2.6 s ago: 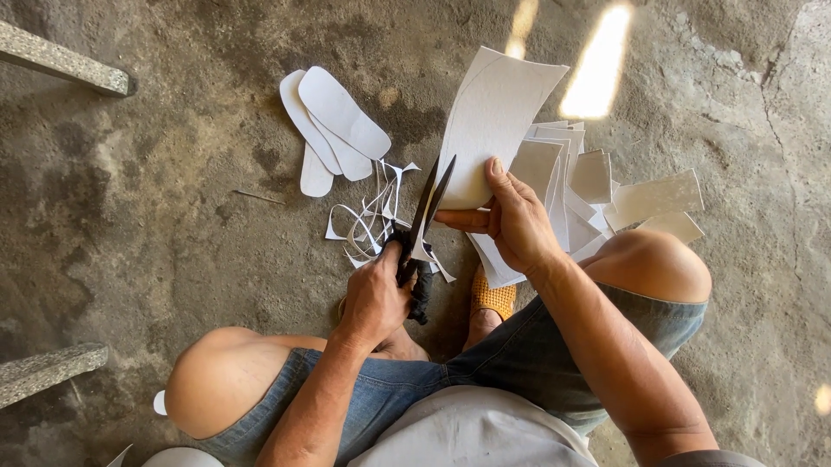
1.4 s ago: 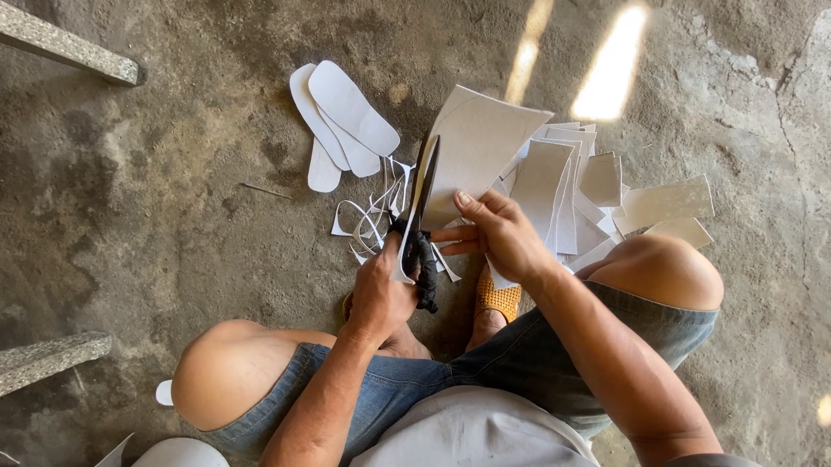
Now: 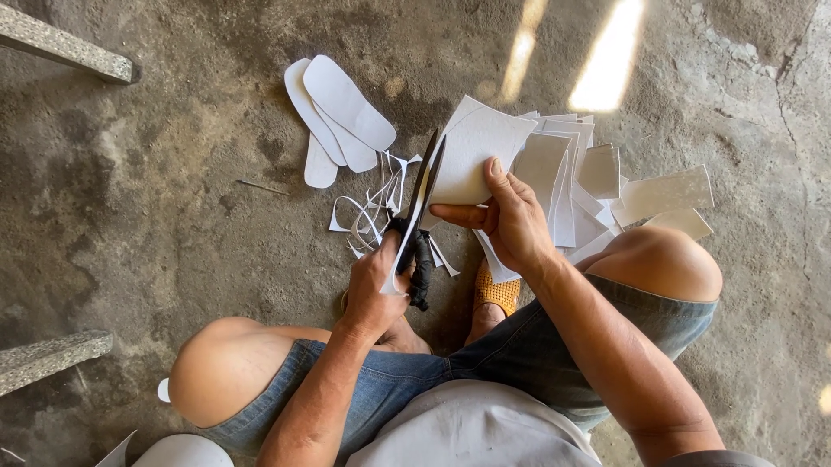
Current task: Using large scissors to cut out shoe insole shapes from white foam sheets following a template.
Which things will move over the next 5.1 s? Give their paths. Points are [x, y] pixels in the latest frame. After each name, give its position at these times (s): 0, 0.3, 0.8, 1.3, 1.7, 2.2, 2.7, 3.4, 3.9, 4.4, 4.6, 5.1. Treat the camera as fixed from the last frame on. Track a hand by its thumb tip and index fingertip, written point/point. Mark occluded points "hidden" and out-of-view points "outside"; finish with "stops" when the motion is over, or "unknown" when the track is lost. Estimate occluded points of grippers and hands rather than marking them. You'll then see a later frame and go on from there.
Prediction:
large scissors with black wrapped handles: [415, 218] [416, 219] [414, 218] [413, 216] [415, 217] [413, 214] [412, 213] [422, 222] [426, 225] [431, 233] [431, 234] [424, 229]
white foam insole piece: [476, 156] [471, 163] [461, 169] [453, 178] [456, 183] [455, 188] [456, 193] [488, 183] [492, 192] [495, 205] [494, 205] [492, 180]
left hand: [412, 267]/[408, 246] [410, 271]/[405, 248] [409, 273]/[404, 247] [403, 268]/[399, 242] [407, 274]/[398, 242] [411, 267]/[404, 242] [410, 265]/[404, 239] [415, 266]/[410, 246] [417, 272]/[411, 249] [423, 283]/[415, 262] [416, 284]/[411, 262] [416, 272]/[409, 252]
right hand: [494, 160]/[463, 164] [487, 164]/[458, 170] [476, 168]/[450, 178] [467, 172]/[444, 186] [472, 170]/[450, 187] [471, 175]/[453, 195] [468, 181]/[454, 201] [495, 170]/[494, 181] [494, 181]/[501, 183] [492, 194]/[507, 189] [490, 198]/[506, 189] [501, 162]/[526, 129]

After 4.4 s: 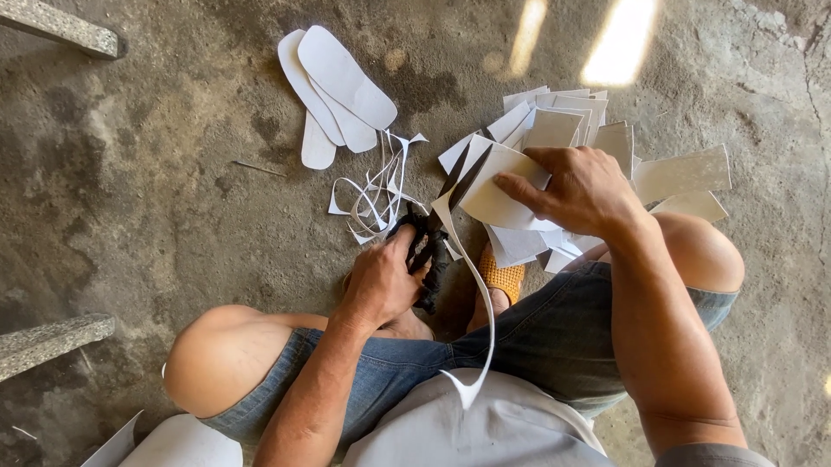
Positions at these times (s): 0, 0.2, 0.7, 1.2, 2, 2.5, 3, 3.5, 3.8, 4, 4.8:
large scissors with black wrapped handles: [435, 218] [434, 218] [428, 214] [411, 200] [409, 198] [409, 196] [407, 196] [419, 202] stops
white foam insole piece: [504, 189] [502, 190] [501, 162] [512, 118] [530, 163] [542, 150] [541, 147] [556, 93] [562, 91] [559, 96] [548, 97]
left hand: [426, 269]/[418, 247] [420, 270]/[414, 248] [419, 258]/[412, 238] [428, 260]/[423, 234] [417, 244]/[406, 226] [413, 245]/[405, 222] [411, 249]/[402, 224] [417, 251]/[411, 230] [424, 252]/[414, 234] stops
right hand: [501, 177]/[516, 172] [498, 182]/[515, 172] [511, 142]/[539, 106] [472, 159]/[457, 146] [451, 173]/[445, 162] [458, 172]/[452, 160] [460, 177]/[456, 166] [498, 144]/[487, 138] [504, 139]/[493, 132] [498, 142]/[488, 134] [486, 149]/[479, 144]

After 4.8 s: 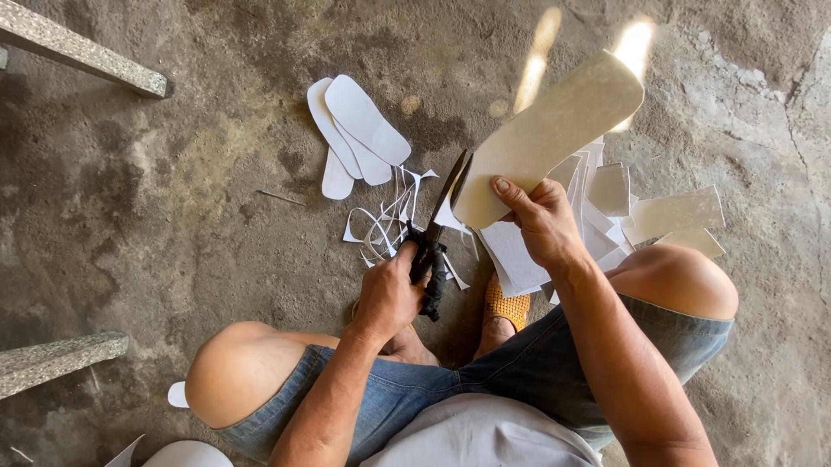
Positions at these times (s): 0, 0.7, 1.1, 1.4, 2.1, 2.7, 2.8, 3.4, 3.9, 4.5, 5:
white foam insole piece: [547, 136] [521, 147] [510, 156] [510, 159] [513, 161] [505, 169] [502, 170] [493, 175] [490, 175] [485, 185] [481, 192]
right hand: [493, 179]/[487, 175] [480, 195]/[474, 193] [475, 205]/[467, 200] [472, 202]/[474, 202] [524, 162]/[499, 169] [514, 168]/[491, 173] [509, 171]/[485, 175] [496, 179]/[475, 183] [493, 181]/[473, 186] [489, 183]/[474, 183] [506, 170]/[482, 174]

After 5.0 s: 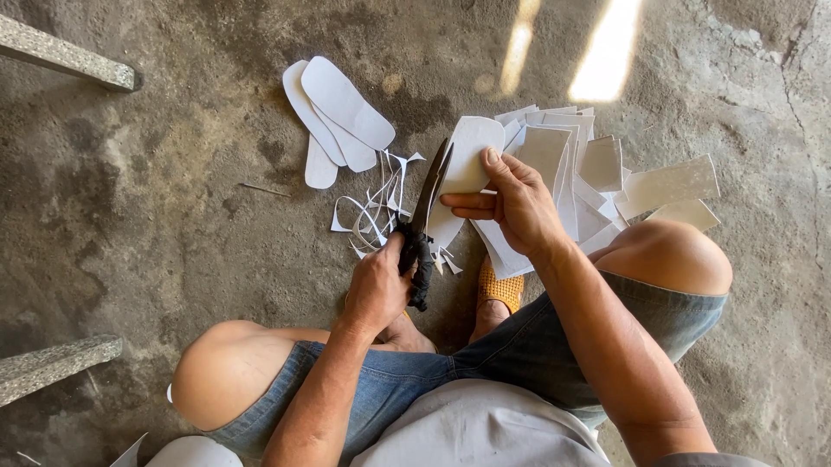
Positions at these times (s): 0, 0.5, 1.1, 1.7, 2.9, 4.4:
large scissors with black wrapped handles: [419, 224] [417, 222] [416, 218] [415, 217] [421, 223] [416, 245]
white foam insole piece: [464, 175] [455, 183] [450, 187] [446, 192] [471, 187] [481, 205]
left hand: [413, 273]/[409, 251] [411, 275]/[407, 250] [414, 267]/[409, 245] [416, 265]/[407, 245] [414, 266]/[410, 243] [402, 290]/[403, 267]
right hand: [488, 151]/[464, 155] [477, 159]/[455, 163] [467, 167]/[449, 171] [459, 176]/[443, 181] [482, 174]/[472, 178] [482, 199]/[494, 207]

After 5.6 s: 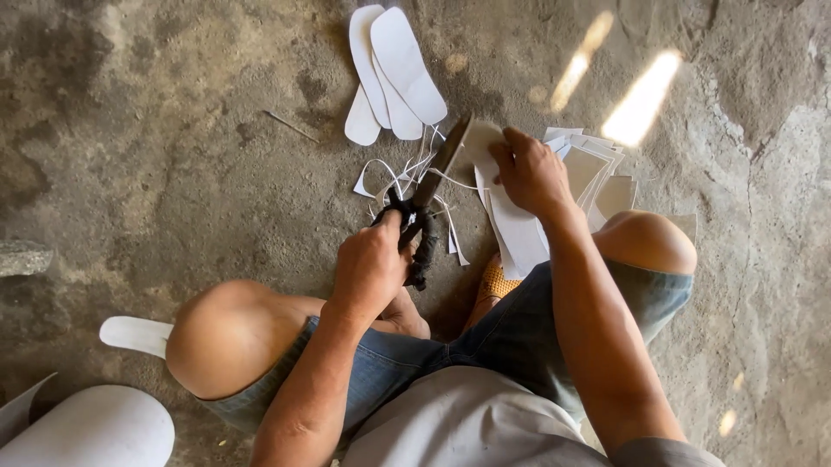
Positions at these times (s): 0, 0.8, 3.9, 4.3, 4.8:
large scissors with black wrapped handles: [419, 201] [401, 174] [429, 100] [430, 97] [436, 103]
white foam insole piece: [487, 153] [418, 98] stops
long tapered white foam sheet: hidden hidden [555, 103] [579, 90] [588, 94]
left hand: [409, 248]/[401, 234] [402, 219]/[394, 208] [472, 147]/[457, 152] [498, 149]/[489, 148] [502, 165]/[486, 146]
right hand: [489, 143]/[500, 159] [444, 189]/[435, 193] [606, 107]/[571, 115] [596, 122]/[566, 114] [598, 124]/[561, 113]

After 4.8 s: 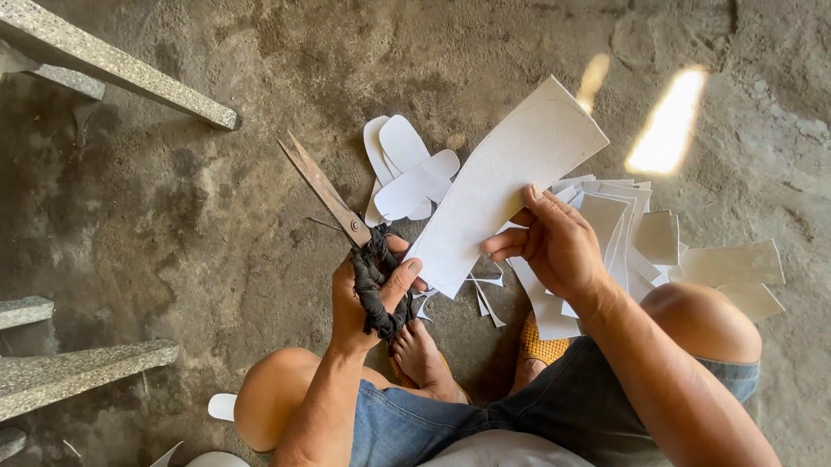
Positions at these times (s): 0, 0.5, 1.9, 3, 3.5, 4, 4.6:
large scissors with black wrapped handles: [355, 228] [382, 229] [448, 244] stops
long tapered white foam sheet: [504, 182] [521, 184] [575, 164] [581, 162] [582, 161] [585, 158] [588, 157]
left hand: [421, 263]/[407, 249] [429, 255]/[419, 248] [454, 285]/[443, 274] [454, 284]/[444, 269] [454, 288]/[445, 270] stops
right hand: [536, 198]/[504, 192] [523, 205]/[482, 214] [567, 189]/[524, 187] [572, 194]/[530, 190] [573, 194]/[531, 189] [574, 193]/[533, 189] [576, 191]/[538, 189]

